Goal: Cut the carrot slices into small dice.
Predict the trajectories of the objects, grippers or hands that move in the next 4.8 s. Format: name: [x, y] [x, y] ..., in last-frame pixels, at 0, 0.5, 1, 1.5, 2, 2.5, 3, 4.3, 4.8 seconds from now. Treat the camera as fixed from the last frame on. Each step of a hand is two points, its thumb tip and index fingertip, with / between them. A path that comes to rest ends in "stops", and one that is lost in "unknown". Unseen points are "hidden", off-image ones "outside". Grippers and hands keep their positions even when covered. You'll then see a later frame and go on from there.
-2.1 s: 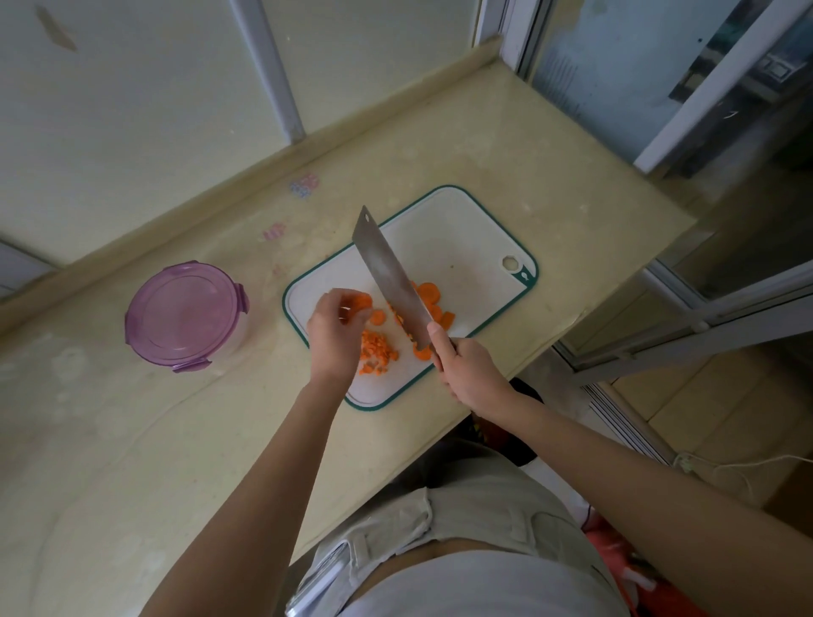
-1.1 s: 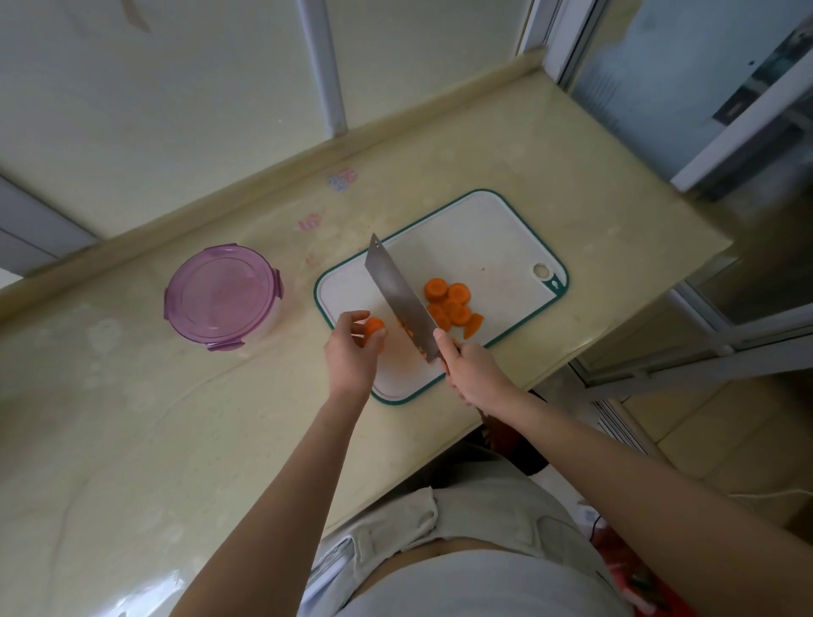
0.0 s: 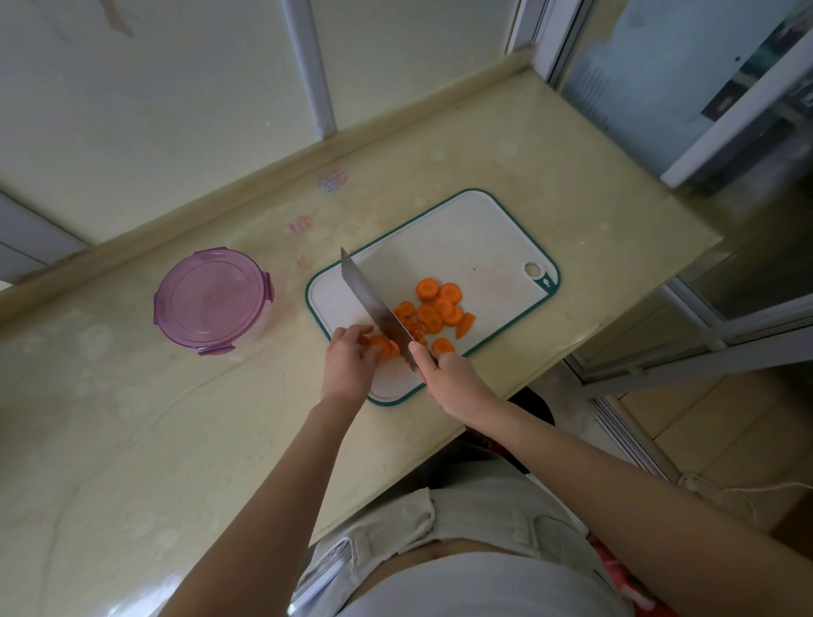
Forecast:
steel kitchen cleaver: [381, 314] [383, 314] [382, 315] [379, 315] [375, 311] [362, 310] [362, 310] [373, 317] [359, 316]
left hand: [379, 341]/[371, 324] [381, 345]/[374, 344] [375, 342]/[360, 327] [382, 342]/[371, 336] [380, 345]/[371, 338] [380, 346]/[374, 341] stops
right hand: [410, 343]/[433, 385] [412, 342]/[433, 382] [408, 344]/[429, 387] [407, 345]/[428, 386] [408, 339]/[427, 382] [393, 341]/[409, 372] [392, 343]/[407, 380] [407, 345]/[431, 389] [388, 347]/[405, 378]

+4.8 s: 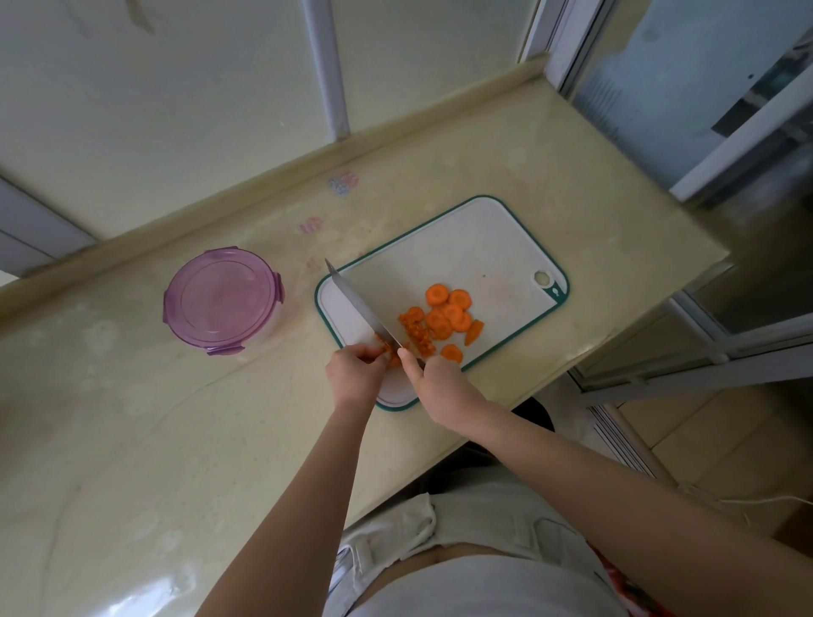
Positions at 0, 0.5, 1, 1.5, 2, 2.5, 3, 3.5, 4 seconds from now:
right hand: [399, 352]/[415, 384] [404, 343]/[422, 383] [418, 349]/[441, 394] [419, 350]/[438, 388] [398, 352]/[411, 387] [410, 336]/[433, 380] [417, 355]/[438, 400] [414, 356]/[429, 390] [401, 351]/[425, 392]

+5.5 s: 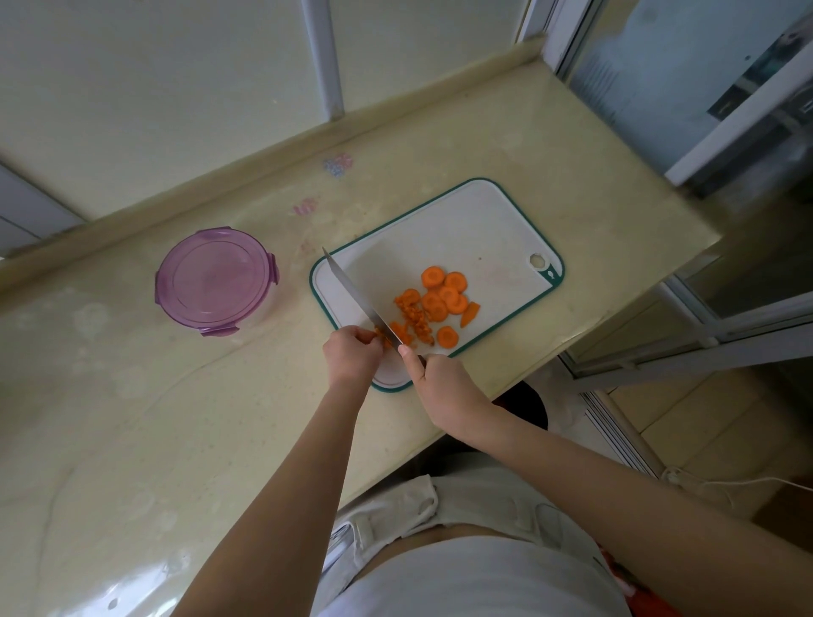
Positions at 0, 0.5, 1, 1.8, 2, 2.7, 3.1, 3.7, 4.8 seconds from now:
steel kitchen cleaver: [368, 312] [359, 305] [368, 302] [367, 304] [368, 308] [363, 305] [348, 297] [355, 297] [385, 278]
left hand: [372, 339]/[378, 341] [372, 341]/[377, 342] [377, 336]/[372, 334] [373, 340]/[378, 342] [372, 342]/[377, 342] [373, 340]/[381, 343] [376, 342]/[377, 356] [352, 345]/[351, 330] [388, 335]/[371, 326]
right hand: [400, 346]/[416, 391] [390, 341]/[403, 370] [401, 331]/[427, 373] [406, 335]/[431, 378] [405, 338]/[433, 381] [395, 332]/[412, 366] [382, 328]/[393, 355] [393, 324]/[408, 355] [413, 313]/[423, 360]

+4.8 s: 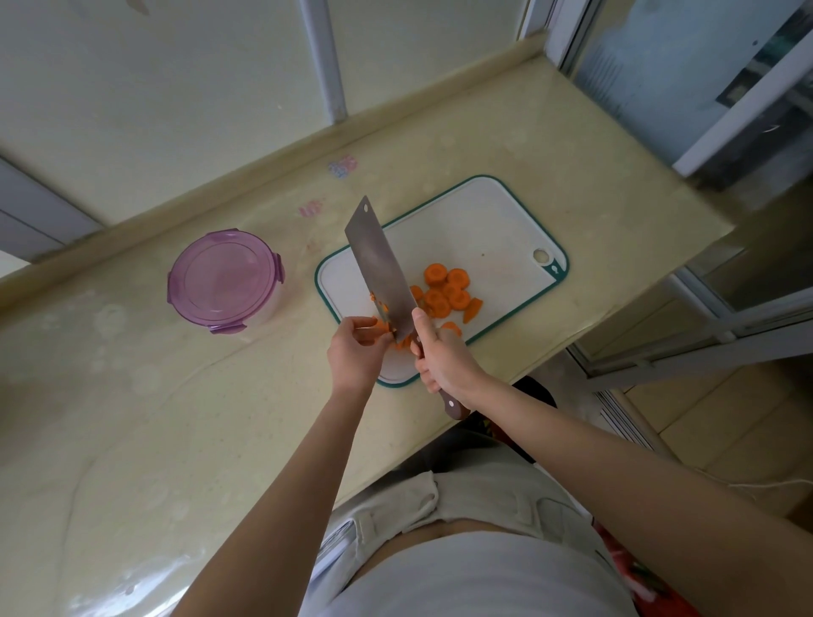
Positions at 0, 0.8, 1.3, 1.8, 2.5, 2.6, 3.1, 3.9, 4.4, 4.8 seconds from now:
steel kitchen cleaver: [385, 274] [428, 260] [420, 267] [412, 270] [410, 277] [409, 279] [406, 284] [398, 290] stops
small stack of carrot slices: [387, 335] [406, 335] [398, 330] [385, 332] [388, 333] [391, 333] [398, 334] stops
left hand: [390, 331]/[374, 323] [398, 344]/[416, 313] [390, 334]/[390, 323] [377, 355]/[380, 305] [378, 355]/[390, 301] [389, 356]/[401, 301] [396, 339]/[401, 311] [396, 330]/[391, 314] [394, 328]/[393, 321] [394, 331]/[392, 329]
right hand: [413, 308]/[423, 354] [452, 298]/[456, 343] [445, 303]/[454, 349] [438, 306]/[448, 351] [436, 312]/[445, 356] [436, 314]/[445, 357] [432, 320]/[446, 363] [423, 322]/[438, 367] stops

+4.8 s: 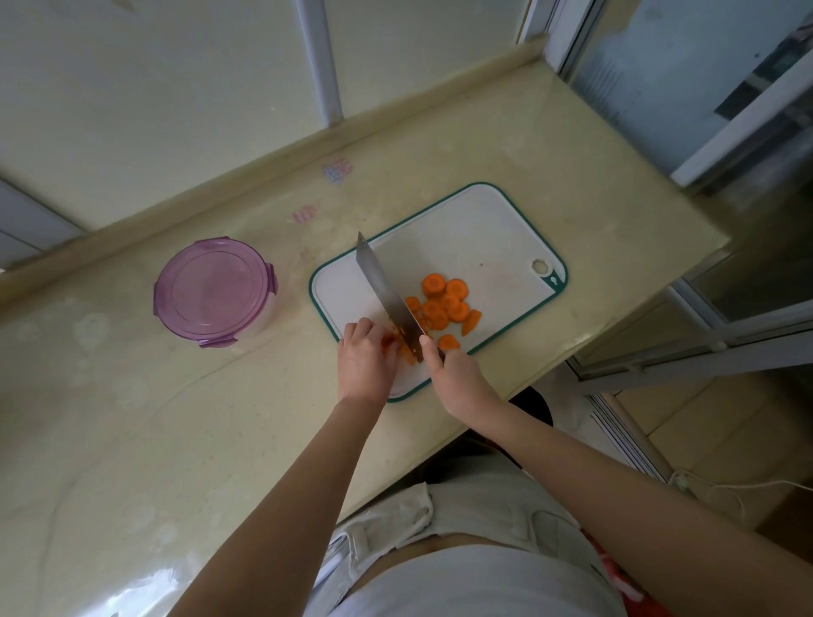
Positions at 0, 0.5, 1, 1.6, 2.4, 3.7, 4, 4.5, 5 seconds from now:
steel kitchen cleaver: [393, 302] [391, 303] [380, 310] [391, 302] [379, 312] [374, 316] [383, 313] [375, 323] [372, 320]
small stack of carrot slices: [398, 345] [396, 347] [398, 349] [392, 349] stops
left hand: [391, 344]/[388, 341] [390, 344]/[391, 340] [389, 348]/[392, 347] [385, 344]/[388, 332] [383, 353]/[387, 340] stops
right hand: [421, 337]/[438, 380] [422, 334]/[442, 379] [411, 344]/[431, 384] [420, 334]/[436, 379] [407, 344]/[427, 386] [407, 347]/[425, 388] [414, 342]/[439, 388] [409, 349]/[438, 393] [405, 354]/[427, 393]

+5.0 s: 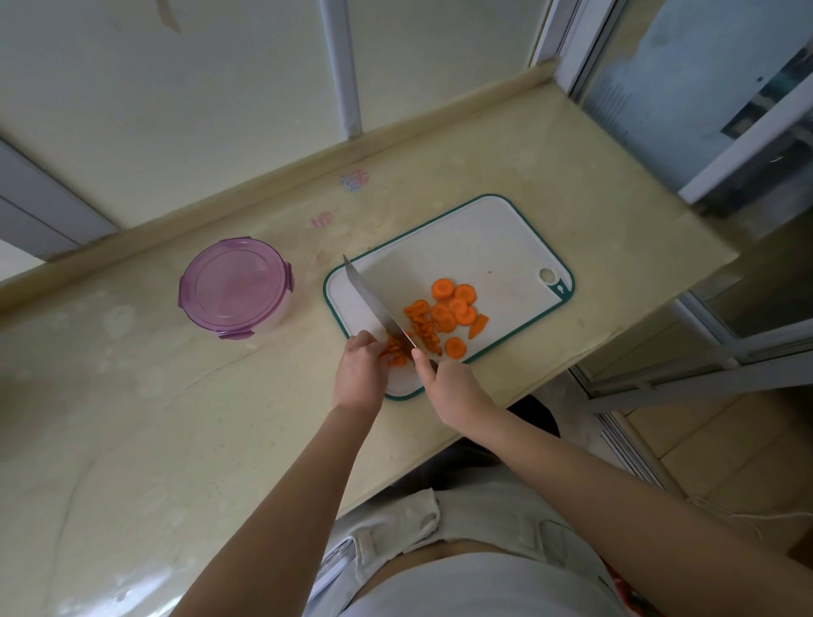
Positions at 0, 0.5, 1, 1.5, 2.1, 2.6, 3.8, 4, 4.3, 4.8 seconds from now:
left hand: [387, 351]/[390, 349] [386, 349]/[386, 346] [387, 347]/[386, 345] [385, 350]/[388, 347] [387, 353]/[389, 348] [378, 345]/[382, 340] [381, 339]/[377, 330] [379, 342]/[377, 335] [381, 341]/[383, 340] [381, 344]/[383, 344]
right hand: [412, 352]/[432, 391] [424, 343]/[441, 388] [420, 349]/[437, 397] [413, 349]/[427, 389] [417, 340]/[435, 386] [418, 343]/[440, 388] [421, 337]/[437, 383] [421, 339]/[439, 383] [417, 349]/[440, 390] [409, 353]/[428, 391]

